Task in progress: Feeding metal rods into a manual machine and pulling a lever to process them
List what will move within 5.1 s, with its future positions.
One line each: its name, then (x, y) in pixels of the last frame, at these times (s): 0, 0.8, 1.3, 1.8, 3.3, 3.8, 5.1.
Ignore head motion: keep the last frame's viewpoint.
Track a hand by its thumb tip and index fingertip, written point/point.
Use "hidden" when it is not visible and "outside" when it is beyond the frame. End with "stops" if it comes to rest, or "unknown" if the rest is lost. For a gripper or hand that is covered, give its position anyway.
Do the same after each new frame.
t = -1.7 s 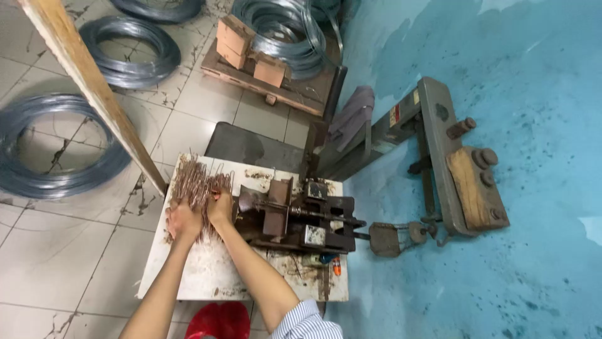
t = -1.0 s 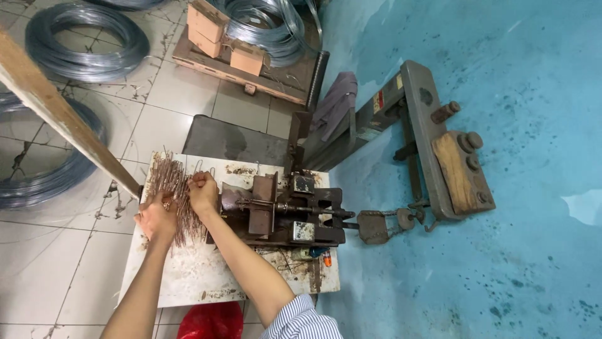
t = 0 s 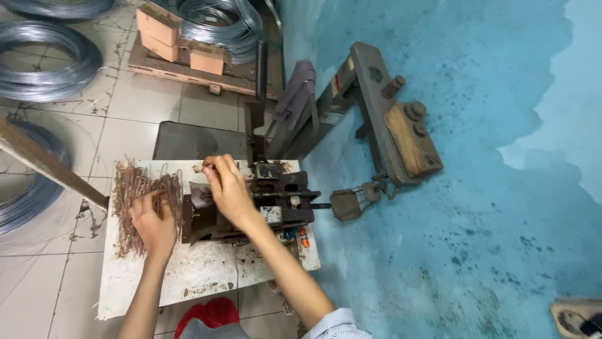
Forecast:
black metal hand crank: (312, 198) (312, 198) (320, 198) (324, 195) (330, 200) stops
looped copper wire rod: (207, 169) (244, 183) (230, 193) (232, 192) (243, 192) (240, 193) (234, 193)
left hand: (165, 204)/(161, 193) (218, 185)/(218, 182) (203, 181)/(205, 185) (211, 185)/(213, 183) (207, 194)/(211, 189) (214, 198)/(219, 192) (247, 211)/(239, 194)
right hand: (207, 170)/(203, 165) (281, 173)/(280, 168) (319, 181)/(311, 192) (337, 184)/(322, 189) (275, 194)/(275, 190) (267, 196)/(265, 194) (237, 251)/(241, 228)

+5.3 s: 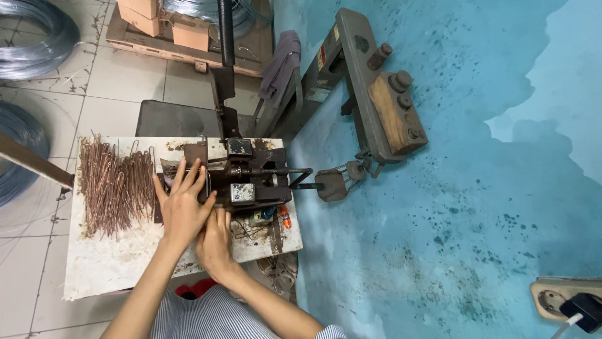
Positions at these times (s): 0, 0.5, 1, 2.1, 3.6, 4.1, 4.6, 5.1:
black-handled machine lever: (228, 64) (228, 64) (228, 64) (228, 64) (237, 75) (260, 184) (247, 201) (245, 200)
black metal hand crank: (301, 178) (301, 178) (300, 177) (299, 142) (295, 176) stops
left hand: (214, 195)/(206, 169) (210, 196)/(214, 172) (213, 195)/(215, 169) (211, 196)/(207, 170) (246, 98)/(224, 75) (288, 189)/(285, 179) (273, 252)/(267, 248) (285, 248)/(277, 238)
right hand: (202, 237)/(204, 210) (301, 176)/(310, 169) (291, 170)/(300, 168) (300, 160)/(298, 148) (290, 160)/(292, 158) (285, 168)/(288, 162) (296, 160)/(291, 161) (285, 203)/(289, 184)

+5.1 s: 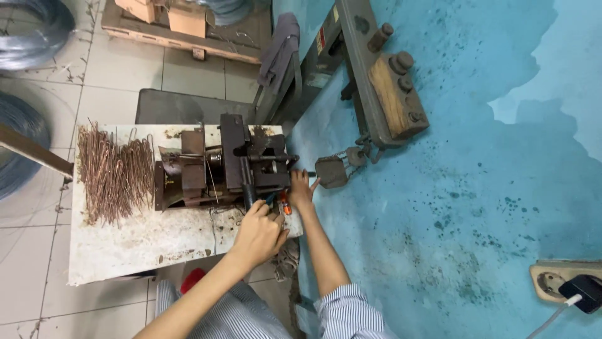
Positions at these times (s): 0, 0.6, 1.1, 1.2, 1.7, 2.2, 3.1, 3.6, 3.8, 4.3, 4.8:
black metal hand crank: (295, 165) (310, 173) (304, 130) (301, 128) (292, 160) (300, 187) (291, 150) (299, 185) (310, 180) (300, 127) (294, 160)
left hand: (288, 234)/(279, 224) (286, 231)/(282, 218) (286, 229)/(282, 215) (285, 228)/(282, 216) (283, 223)/(278, 214) (282, 224)/(277, 215) (283, 219)/(279, 212) (283, 219)/(279, 212) (283, 220)/(279, 211) (286, 222)/(281, 212) (281, 218)/(279, 212)
right hand: (287, 190)/(291, 171) (339, 190)/(340, 192) (321, 114)/(332, 91) (312, 117)/(322, 87) (291, 163)/(288, 150) (318, 212)/(313, 208) (293, 143)/(290, 137) (312, 215)/(309, 208) (331, 201)/(336, 200) (321, 114)/(317, 84) (290, 161)/(289, 149)

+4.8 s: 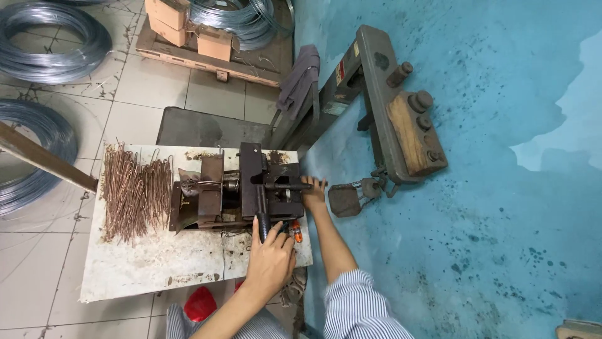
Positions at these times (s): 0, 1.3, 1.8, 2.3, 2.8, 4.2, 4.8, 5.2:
black metal hand crank: (307, 186) (313, 160) (307, 197) (326, 201) (318, 158) (307, 194) (310, 214) (306, 199)
left hand: (291, 252)/(290, 245) (295, 255)/(292, 242) (293, 255)/(289, 242) (297, 260)/(297, 241) (294, 258)/(295, 240) (293, 255)/(290, 246) (293, 254)/(289, 247) (303, 257)/(299, 236)
right hand: (303, 187)/(302, 175) (326, 155)/(326, 125) (304, 217)/(305, 207) (351, 206)/(357, 211) (336, 145)/(332, 123) (296, 222)/(302, 197) (320, 247)/(313, 237) (302, 227)/(306, 205)

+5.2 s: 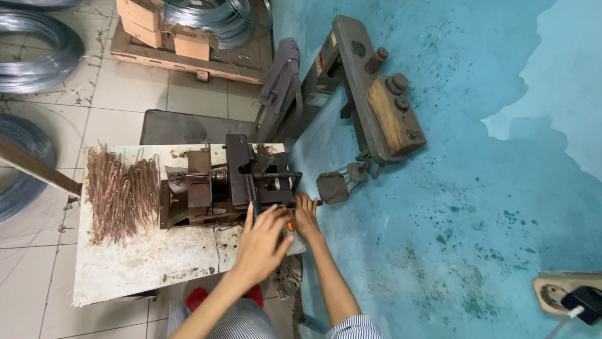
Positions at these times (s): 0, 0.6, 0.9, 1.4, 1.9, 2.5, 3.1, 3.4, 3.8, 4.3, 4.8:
black-handled machine lever: (252, 196) (257, 203) (253, 109) (232, 73) (230, 77) stops
left hand: (296, 237)/(291, 218) (224, 186)/(210, 161) (222, 185)/(210, 160) (217, 184)/(208, 157) (218, 185)/(206, 164) (217, 190)/(208, 164) (216, 188)/(201, 160) (207, 187)/(191, 168) (141, 221)/(116, 202) (130, 233)/(120, 210) (128, 230)/(119, 208)
right hand: (294, 215)/(296, 194) (249, 234)/(260, 220) (241, 109)/(255, 87) (222, 67)/(226, 53) (299, 164)/(298, 174) (315, 168)/(305, 173) (287, 157)/(288, 155) (227, 165)/(226, 163) (137, 214)/(124, 208) (136, 201)/(126, 192) (131, 197)/(125, 194)

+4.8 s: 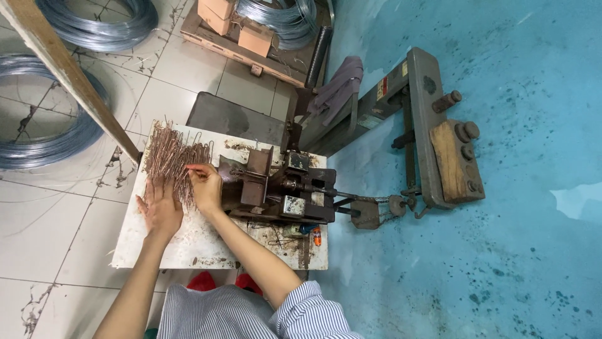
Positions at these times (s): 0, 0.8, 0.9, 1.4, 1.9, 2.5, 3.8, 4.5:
looped copper wire rod: (191, 173) (219, 150) (233, 142) (270, 167) (272, 173) (273, 174) (264, 172) (262, 174)
left hand: (176, 202)/(173, 179) (210, 179)/(213, 175) (226, 176)/(228, 173) (232, 173)/(238, 160) (237, 177)/(243, 167) (229, 178)/(233, 162) (245, 195)/(262, 171) (269, 208)/(269, 171)
right hand: (189, 173)/(186, 169) (220, 157)/(217, 139) (228, 162)/(222, 152) (294, 175)/(292, 173) (301, 181)/(303, 180) (305, 183)/(305, 181) (269, 212)/(270, 201) (286, 223)/(285, 215)

